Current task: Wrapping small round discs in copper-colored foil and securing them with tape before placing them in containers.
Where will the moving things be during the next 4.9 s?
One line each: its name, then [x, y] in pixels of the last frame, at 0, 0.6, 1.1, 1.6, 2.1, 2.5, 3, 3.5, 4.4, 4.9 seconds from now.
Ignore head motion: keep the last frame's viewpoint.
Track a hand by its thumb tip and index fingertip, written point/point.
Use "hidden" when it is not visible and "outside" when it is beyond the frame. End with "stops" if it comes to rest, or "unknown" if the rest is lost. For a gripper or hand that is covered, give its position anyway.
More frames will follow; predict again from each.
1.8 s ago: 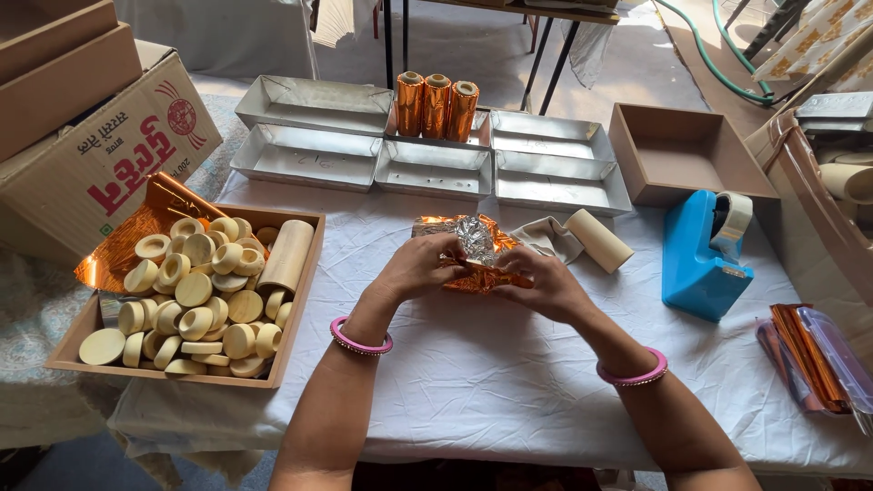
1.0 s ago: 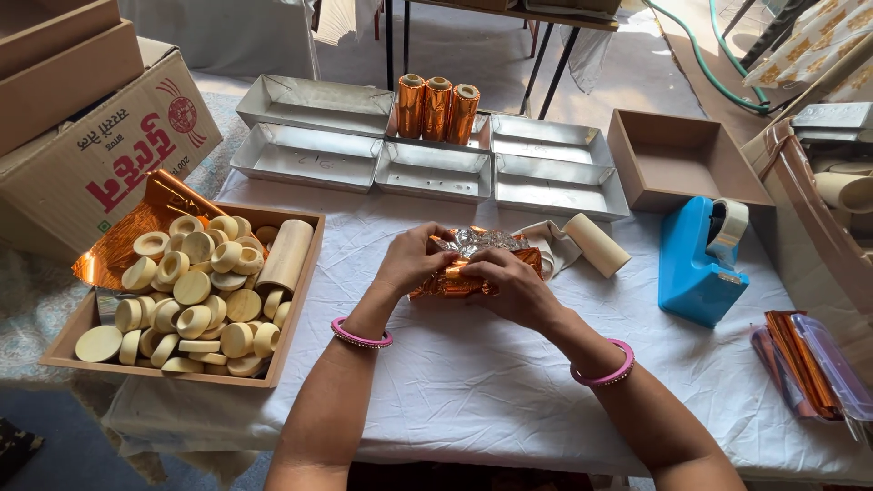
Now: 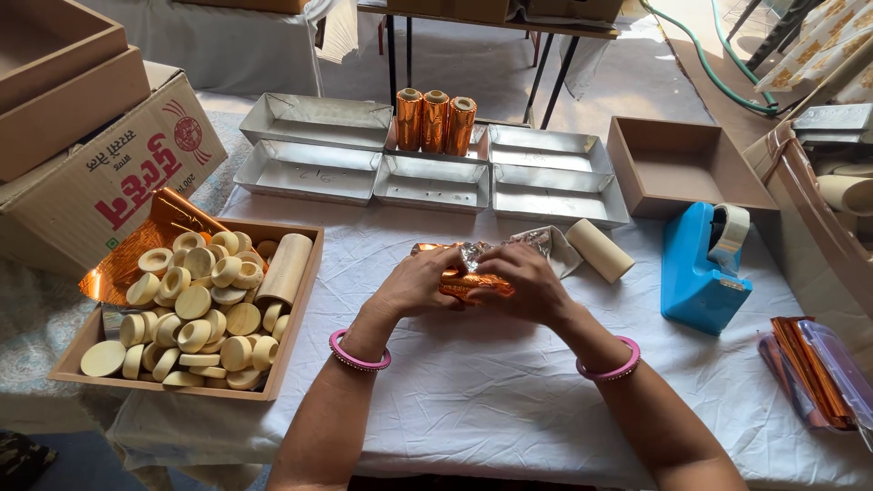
copper foil sheet: [472, 270] [474, 301] [475, 317] [494, 288] [489, 306] [491, 299] [525, 284] [470, 265] stops
small wooden cylinder: hidden hidden hidden [460, 302] [450, 318] [445, 328] [449, 322] [452, 316] [459, 305] [459, 297]
left hand: [457, 304]/[458, 269] [461, 318]/[454, 288] [457, 344]/[472, 302] [446, 327]/[474, 296] [456, 345]/[467, 316] [445, 356]/[460, 316] [454, 332]/[466, 298] [459, 335]/[451, 297] [476, 314]/[469, 295] [457, 322]/[463, 278]
right hand: [475, 290]/[481, 265] [476, 300]/[468, 287] [464, 276]/[476, 259] [508, 235]/[516, 223] [490, 275]/[492, 260] [508, 257]/[513, 240] [444, 323]/[470, 311] [473, 351]/[479, 353] [486, 322]/[493, 302] [475, 293]/[479, 283]

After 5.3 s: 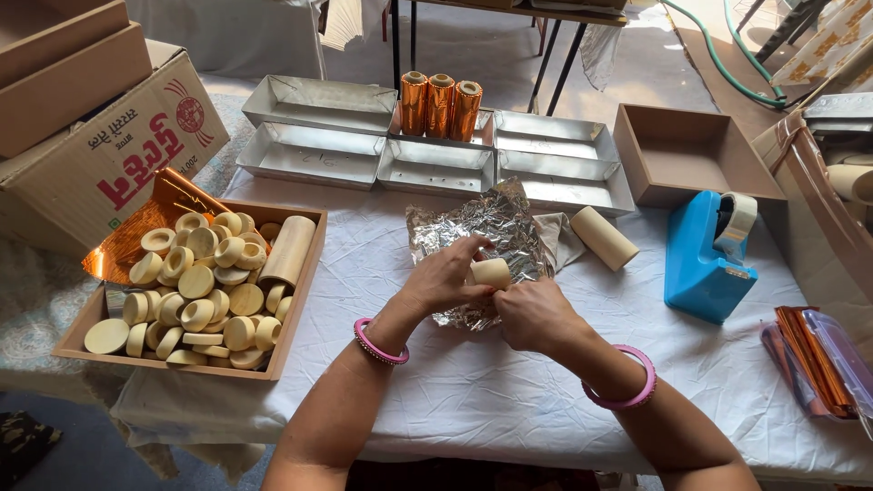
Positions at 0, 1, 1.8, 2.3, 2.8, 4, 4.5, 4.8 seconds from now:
copper foil sheet: [477, 245] [484, 247] [478, 264] [488, 262] [499, 298] [488, 261] [489, 268] [503, 265]
left hand: [492, 294]/[489, 246] [463, 272]/[469, 258] [462, 252]/[449, 249] [477, 300]/[481, 260] [486, 330]/[492, 273] [479, 262]/[481, 242] [476, 283]/[471, 259] [477, 277]/[471, 258]
right hand: [512, 324]/[520, 318] [501, 278]/[502, 263] [490, 304]/[488, 273] [497, 290]/[492, 243] [496, 255]/[501, 223] [496, 271]/[487, 252] [503, 279]/[495, 256] [660, 219]/[665, 210]

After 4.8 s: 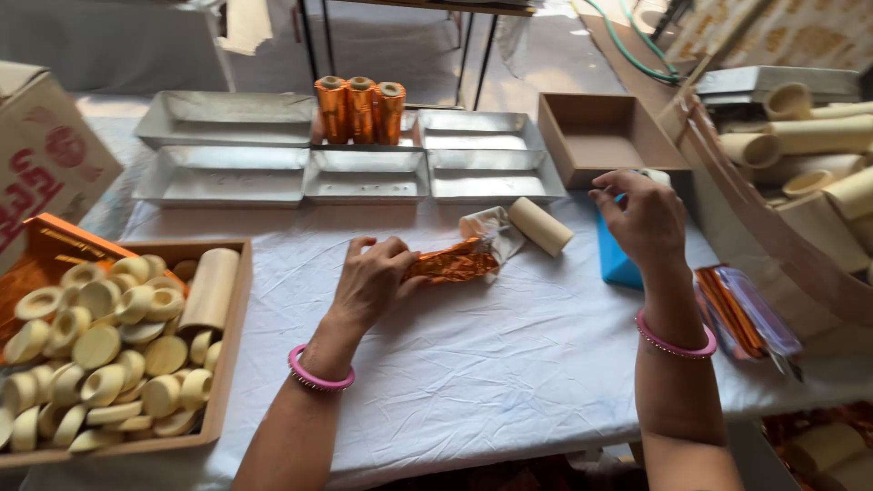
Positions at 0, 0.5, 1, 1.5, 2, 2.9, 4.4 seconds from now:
strip of clear tape: hidden hidden [657, 219] [661, 226] [663, 230] [665, 254] hidden
left hand: [423, 279]/[414, 261] [434, 278]/[419, 263] [432, 276]/[420, 263] [432, 275]/[419, 261] [431, 275]/[419, 262] [431, 274]/[419, 259] [426, 256]/[424, 250]
right hand: [588, 200]/[591, 190] [666, 229]/[657, 240] [663, 228]/[661, 227] [671, 239]/[667, 241] [667, 241]/[668, 247] [662, 254]/[685, 247] [441, 261]/[459, 212]

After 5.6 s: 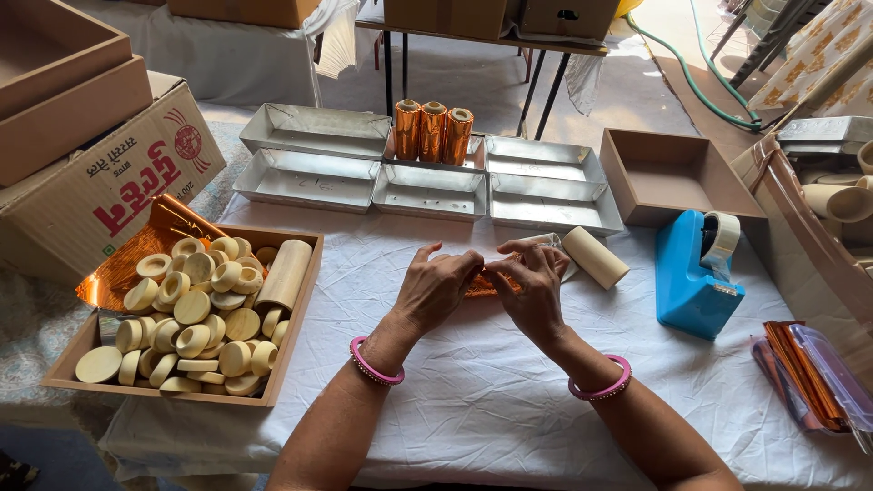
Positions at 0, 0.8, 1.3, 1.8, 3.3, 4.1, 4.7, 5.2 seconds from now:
left hand: [479, 269]/[475, 261] [478, 278]/[473, 240] [469, 289]/[460, 215] [468, 288]/[460, 212] [463, 287]/[468, 214] [486, 290]/[449, 209] [488, 289]/[451, 214] [472, 269]/[440, 216]
right hand: [483, 277]/[488, 270] [489, 302]/[494, 297] [475, 287]/[473, 269] [479, 279]/[481, 277] [474, 298]/[472, 273] [491, 291]/[498, 251] [489, 266]/[506, 225] [490, 269]/[497, 237]

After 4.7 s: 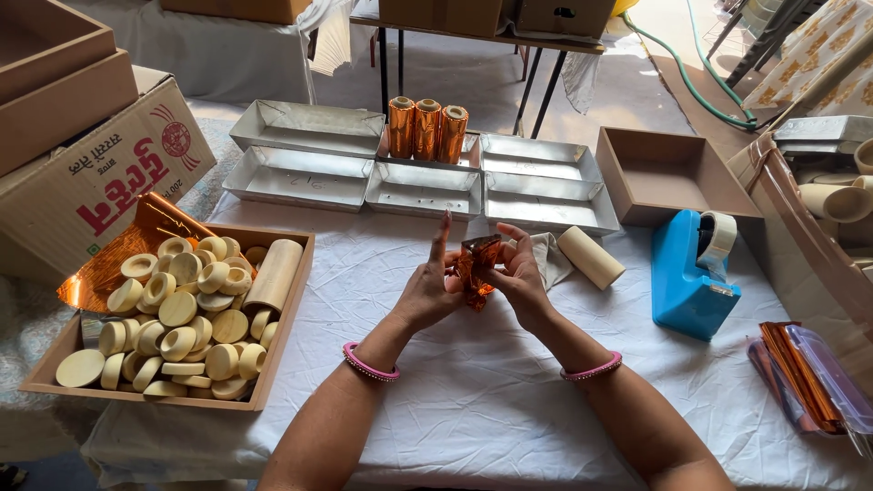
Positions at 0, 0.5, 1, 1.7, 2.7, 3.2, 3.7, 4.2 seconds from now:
copper foil sheet: [475, 270] [475, 278] [472, 276] [473, 287] stops
left hand: [478, 290]/[441, 215] [463, 270]/[432, 217] [467, 265]/[427, 217] [471, 267]/[436, 216] [465, 276]/[450, 215] [467, 280]/[463, 224] [473, 297]/[480, 240] [472, 297]/[487, 249]
right hand: [479, 267]/[497, 226] [481, 270]/[488, 238] [477, 270]/[484, 251] [470, 280]/[463, 264] [471, 273]/[471, 260] [482, 283]/[472, 269] [480, 289]/[484, 271] [493, 262]/[497, 242]

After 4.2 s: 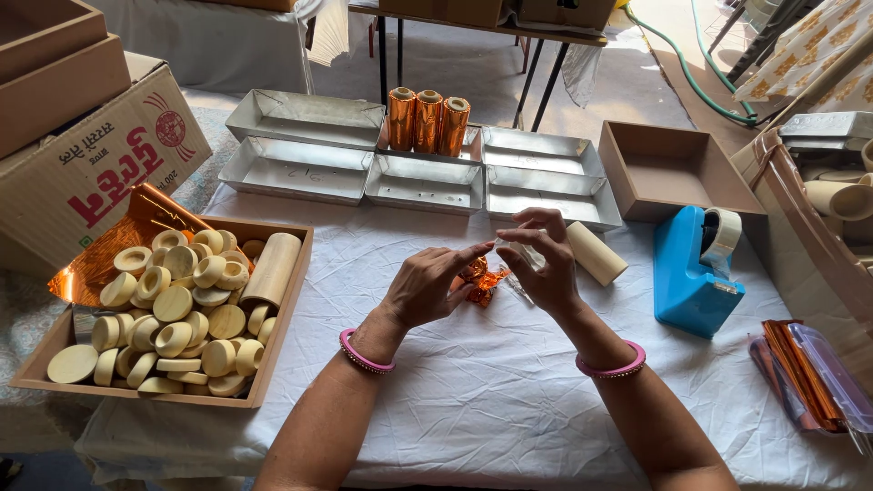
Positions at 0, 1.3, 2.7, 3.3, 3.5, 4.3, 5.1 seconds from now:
copper foil sheet: [477, 278] [477, 275] [484, 274] [496, 253] [479, 251] [479, 251] [477, 270]
left hand: [474, 289]/[490, 241] [481, 285]/[480, 229] [482, 278]/[475, 269] [478, 283]/[465, 226] [474, 290]/[460, 243] [482, 285]/[447, 251] [483, 293]/[474, 267]
right hand: [496, 254]/[500, 235] [492, 263]/[506, 245] [503, 261]/[519, 248] [492, 267]/[517, 225] [513, 252]/[525, 238] [470, 286]/[477, 266] [478, 285]/[494, 265]

